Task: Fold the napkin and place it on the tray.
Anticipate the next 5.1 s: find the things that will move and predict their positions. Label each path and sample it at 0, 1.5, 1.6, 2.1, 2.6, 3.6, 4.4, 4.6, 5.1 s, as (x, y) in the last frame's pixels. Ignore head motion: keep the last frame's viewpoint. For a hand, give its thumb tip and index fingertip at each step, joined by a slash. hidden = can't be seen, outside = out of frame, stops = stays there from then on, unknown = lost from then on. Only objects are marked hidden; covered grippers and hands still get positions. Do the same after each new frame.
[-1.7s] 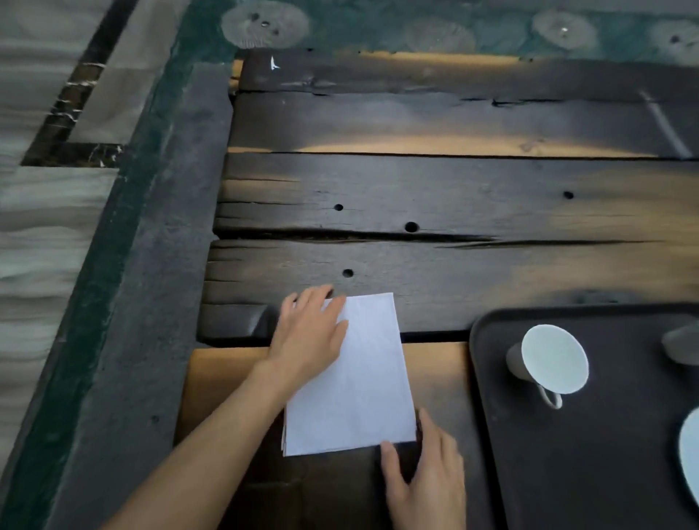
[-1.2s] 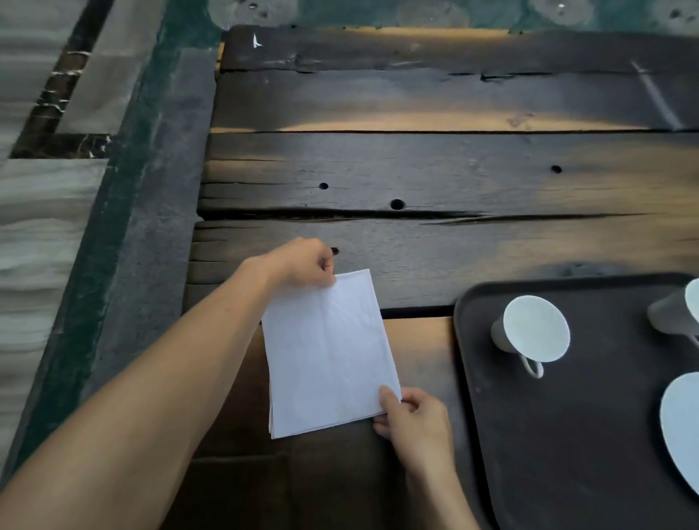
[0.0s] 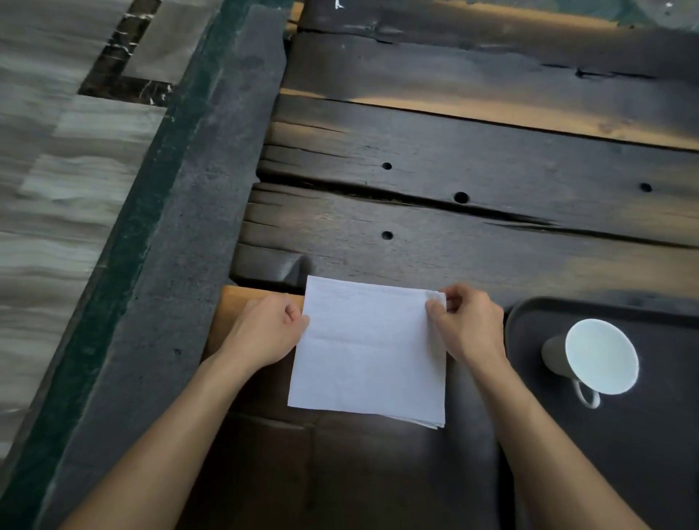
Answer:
white cloth napkin: (370, 350) (370, 360) (370, 361) (372, 298) (371, 323) (372, 331) stops
left hand: (301, 315)/(292, 330) (326, 293)/(330, 275) (325, 289)/(328, 285) (329, 241)/(330, 230) (313, 315)/(324, 301) (300, 358)/(309, 352) (350, 332)/(353, 293) (327, 323)/(321, 284) (314, 324)/(294, 297)
right hand: (436, 299)/(438, 301) (425, 307)/(421, 296) (426, 311)/(422, 303) (432, 250)/(423, 247) (445, 327)/(437, 315) (431, 371)/(429, 365) (353, 330)/(371, 288) (378, 329)/(397, 292) (435, 327)/(466, 305)

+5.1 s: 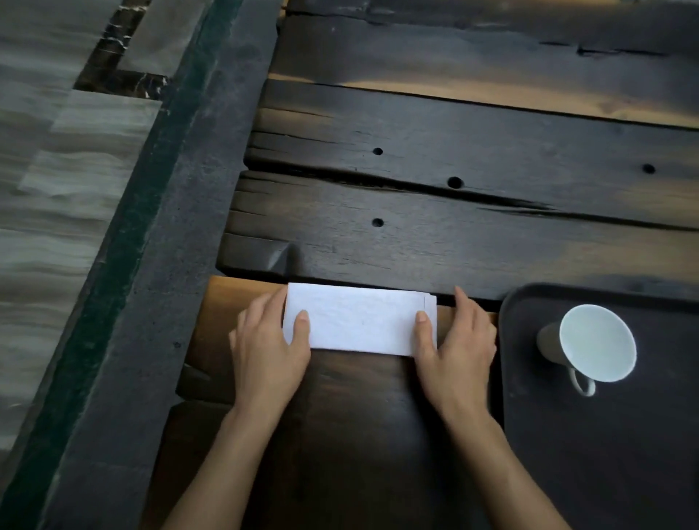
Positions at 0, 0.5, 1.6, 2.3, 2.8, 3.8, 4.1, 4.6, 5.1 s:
white cloth napkin: (360, 319) (358, 324) outside outside outside (622, 489) (623, 489) (610, 484) (611, 485)
left hand: (301, 312)/(281, 286) (289, 304)/(290, 302) (605, 432)/(563, 338) outside outside (543, 491)/(540, 490) (539, 491)/(536, 485) (555, 507)/(559, 437) (556, 510)/(550, 440)
right hand: (425, 314)/(458, 292) (424, 320)/(426, 332) outside outside outside outside outside outside/(669, 461) outside/(673, 460)

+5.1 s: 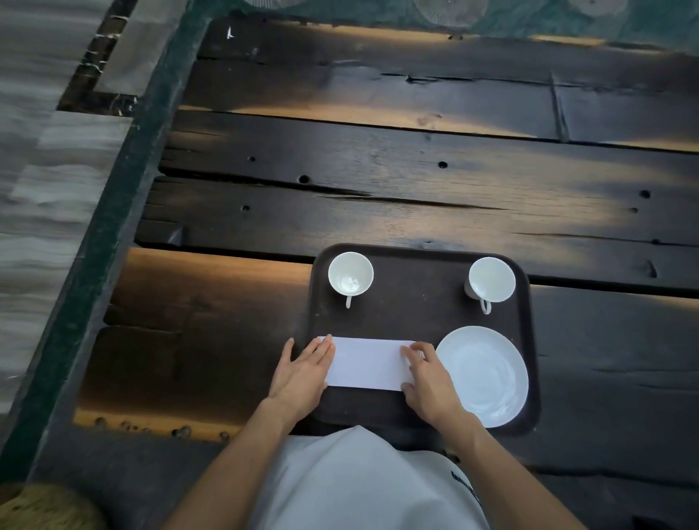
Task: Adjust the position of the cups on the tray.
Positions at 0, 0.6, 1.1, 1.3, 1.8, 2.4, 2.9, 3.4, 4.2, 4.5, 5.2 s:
white teacup: (351, 276) (351, 276) (353, 276) (365, 276) (397, 279) stops
white teacup: (490, 282) (490, 282) (490, 282) (490, 282) (490, 282) (490, 282) (490, 282) (490, 282) (485, 283) (464, 285) (456, 284)
left hand: (326, 376)/(332, 338) (314, 268)/(319, 271) (325, 266)/(337, 267) (341, 269)/(350, 268) (380, 283)/(379, 271) (384, 283)/(381, 269) (366, 266)/(362, 256) (454, 258)/(453, 248) (470, 276)/(470, 275) (452, 301)/(455, 283) (452, 318)/(444, 288)
right hand: (407, 384)/(406, 347) (350, 308)/(384, 249) (350, 302)/(364, 261) (362, 300)/(378, 263) (393, 300)/(409, 266) (399, 301)/(413, 264) (417, 300)/(431, 259) (510, 270)/(527, 240) (481, 307)/(490, 277) (462, 311)/(474, 278) (454, 311)/(465, 279)

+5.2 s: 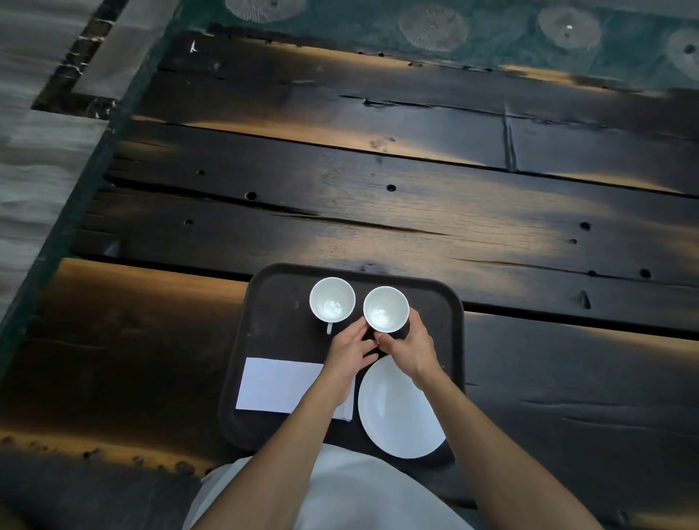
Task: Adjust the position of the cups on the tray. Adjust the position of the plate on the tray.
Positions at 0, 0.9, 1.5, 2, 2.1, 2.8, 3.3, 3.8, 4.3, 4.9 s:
left hand: (374, 346)/(372, 314) (371, 346)/(366, 317) (314, 385)/(319, 373) (260, 393)/(268, 363) (264, 389)/(271, 354) (268, 396)/(269, 358) (272, 395)/(270, 357) (266, 399)/(270, 359) (269, 394)/(266, 357) (247, 359)/(255, 356)
right hand: (380, 337)/(396, 305) (379, 335)/(398, 303) (381, 376)/(412, 342) (327, 426)/(337, 399) (305, 413)/(315, 389) (289, 392)/(305, 356) (293, 397)/(309, 360) (247, 393)/(263, 356) (295, 400)/(310, 362) (346, 373)/(346, 366)

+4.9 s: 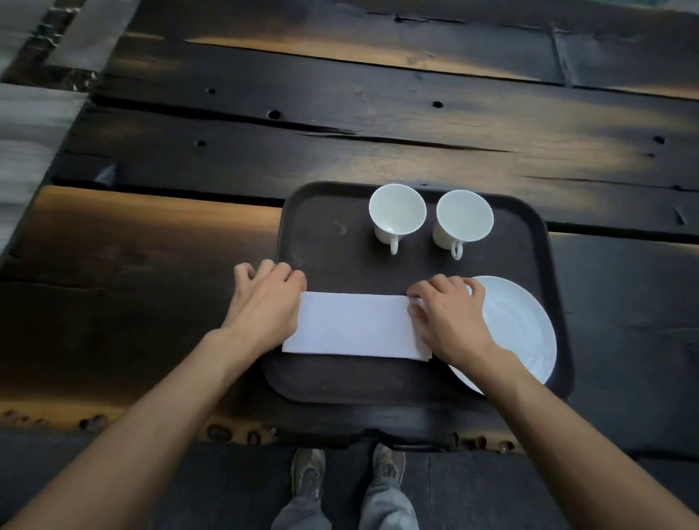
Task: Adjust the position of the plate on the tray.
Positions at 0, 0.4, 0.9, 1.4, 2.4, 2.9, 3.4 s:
left hand: (291, 291)/(300, 287) (302, 296)/(304, 284) (279, 328)/(284, 337) (279, 340)/(279, 341) (444, 323)/(440, 328) (451, 311)/(444, 318) (442, 297)/(445, 304)
right hand: (416, 303)/(414, 296) (414, 311)/(417, 291) (453, 343)/(437, 344) (440, 355)/(428, 352) (551, 329)/(550, 337) (560, 318)/(562, 315) (555, 348)/(559, 362)

